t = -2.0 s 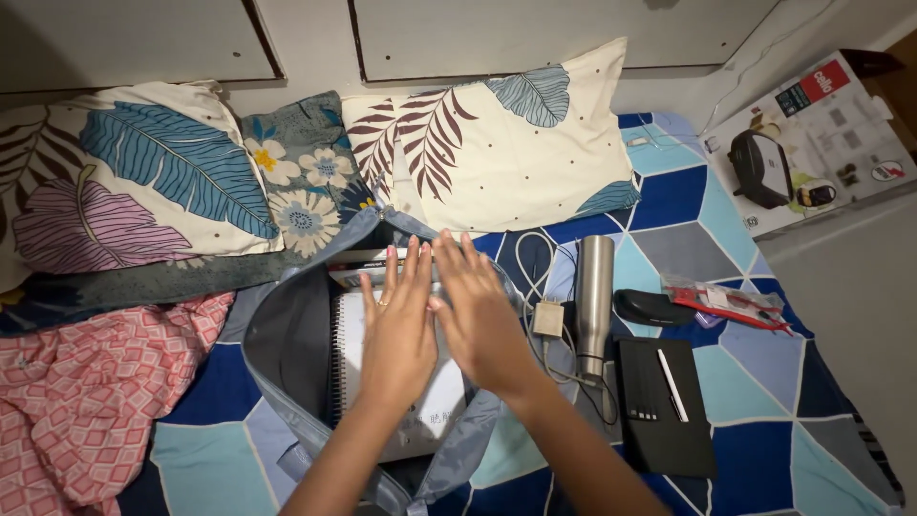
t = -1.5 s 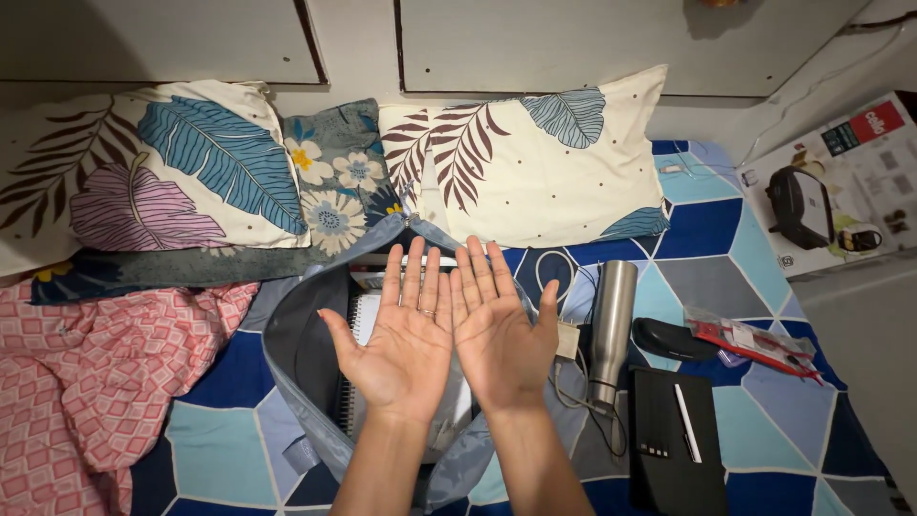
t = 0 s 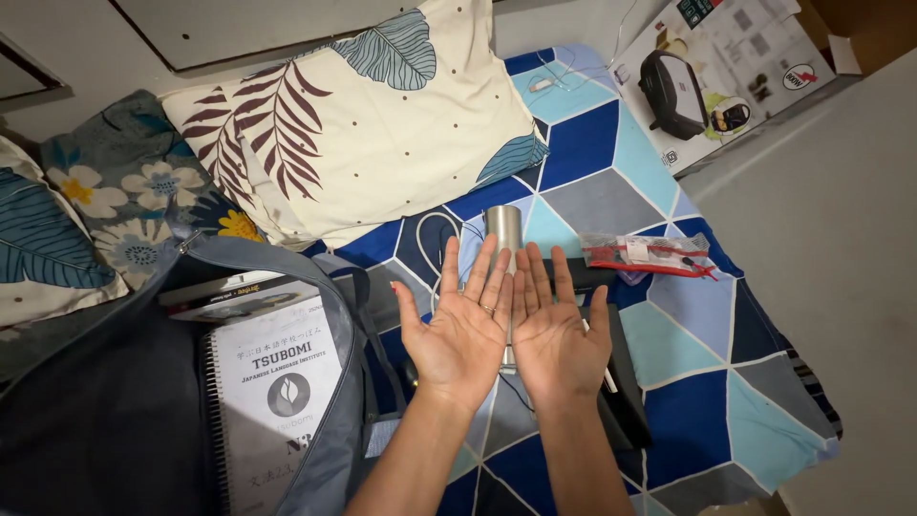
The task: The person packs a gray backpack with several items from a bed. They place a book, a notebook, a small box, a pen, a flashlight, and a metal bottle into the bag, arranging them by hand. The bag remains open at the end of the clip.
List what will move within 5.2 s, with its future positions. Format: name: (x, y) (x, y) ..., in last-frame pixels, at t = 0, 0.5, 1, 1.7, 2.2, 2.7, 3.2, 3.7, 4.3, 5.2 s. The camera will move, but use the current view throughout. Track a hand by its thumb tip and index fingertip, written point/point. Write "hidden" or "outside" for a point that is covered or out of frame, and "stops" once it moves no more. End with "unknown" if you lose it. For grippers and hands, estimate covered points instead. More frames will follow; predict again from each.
stainless steel bottle: (504, 280) (504, 280) (504, 280) (504, 280) (502, 273) (509, 263) (480, 265) (463, 262) (202, 377) outside
gray-blue fabric bag: (186, 384) (186, 384) (186, 384) (186, 384) (186, 384) (186, 384) (186, 384) (186, 384) (186, 384) (236, 419)
left hand: (385, 279)/(458, 233) (387, 280)/(452, 238) (406, 284)/(458, 248) (503, 345)/(485, 308) (487, 370)/(481, 332) (479, 349)/(490, 297) (494, 296)/(492, 234) (416, 266)/(420, 219) (200, 437)/(128, 381) outside
right hand: (606, 284)/(552, 247) (593, 282)/(545, 248) (580, 290)/(542, 263) (495, 371)/(497, 350) (491, 370)/(488, 334) (491, 336)/(503, 302) (493, 273)/(520, 259) (379, 292)/(455, 236) (78, 469)/(122, 365) outside

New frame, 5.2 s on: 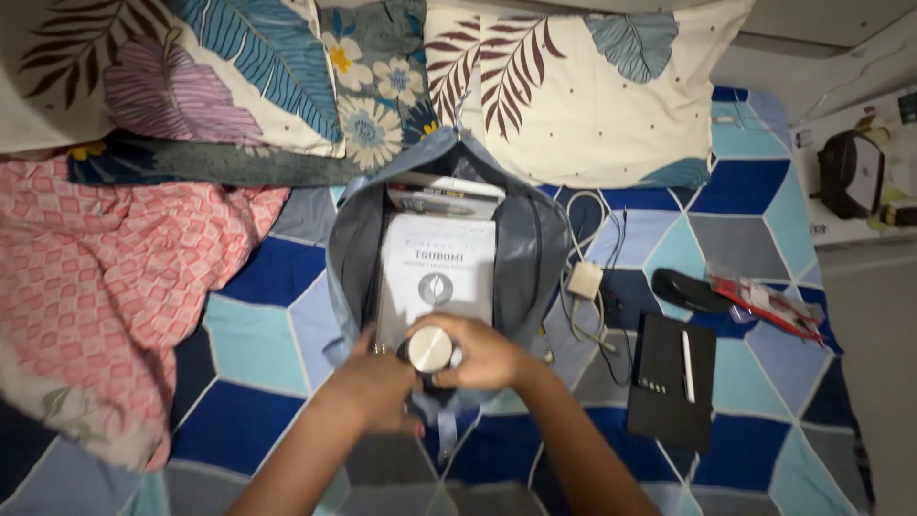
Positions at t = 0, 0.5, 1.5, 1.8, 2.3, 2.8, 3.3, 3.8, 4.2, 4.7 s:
stainless steel bottle: (428, 353) (426, 394) (415, 393) (409, 391) (398, 365) (365, 387) (389, 313) (438, 244) (476, 212) (490, 145)
left hand: (413, 438)/(411, 400) (397, 401)/(394, 405) (386, 424)/(393, 420) (385, 393)/(387, 368) (353, 352)/(339, 347) (347, 357)/(333, 341) (349, 340)/(334, 323) (431, 266)/(428, 250) (444, 184)/(455, 157) (467, 126)/(473, 126)
right hand: (433, 383)/(411, 339) (434, 407)/(422, 368) (417, 383)/(402, 375) (420, 399)/(402, 369) (426, 380)/(398, 342) (381, 397)/(356, 363) (415, 333)/(384, 300) (440, 309)/(432, 292) (475, 239)/(489, 199) (478, 194)/(515, 159)

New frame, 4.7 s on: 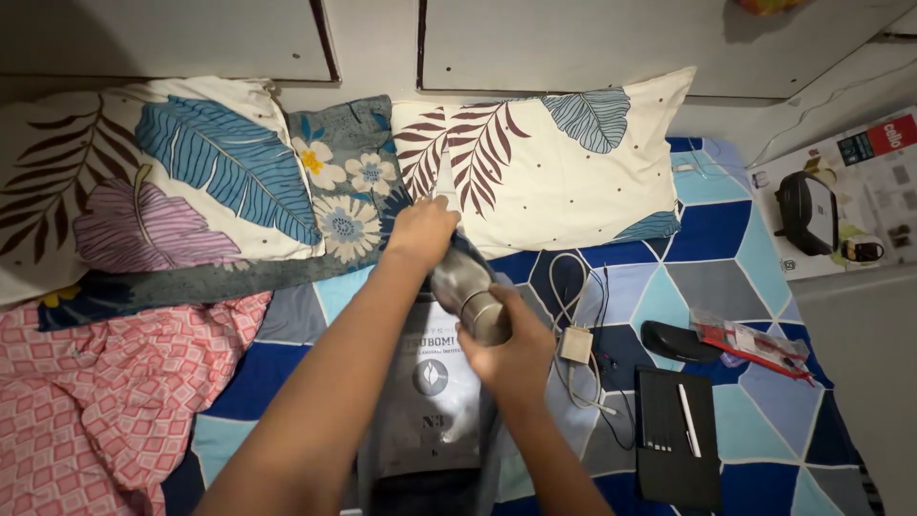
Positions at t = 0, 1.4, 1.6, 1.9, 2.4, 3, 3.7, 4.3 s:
stainless steel bottle: (467, 291) (441, 270) (444, 259) (444, 253) (448, 259) (540, 335) (557, 326) (542, 311)
white and black books: (427, 315) (427, 315) (427, 315) (427, 315) (427, 315) (409, 300) (429, 299) (425, 300)
left hand: (440, 228)/(446, 225) (447, 228)/(453, 224) (446, 224)/(444, 223) (442, 227)/(438, 225) (432, 236)/(443, 220) (435, 303)/(429, 290) (449, 320)/(432, 322) (450, 288)/(448, 300)
right hand: (461, 324)/(492, 286) (433, 285)/(458, 253) (432, 275)/(457, 239) (429, 271)/(454, 233) (433, 278)/(458, 246) (564, 337)/(614, 325) (592, 374)/(578, 368) (538, 357)/(570, 359)

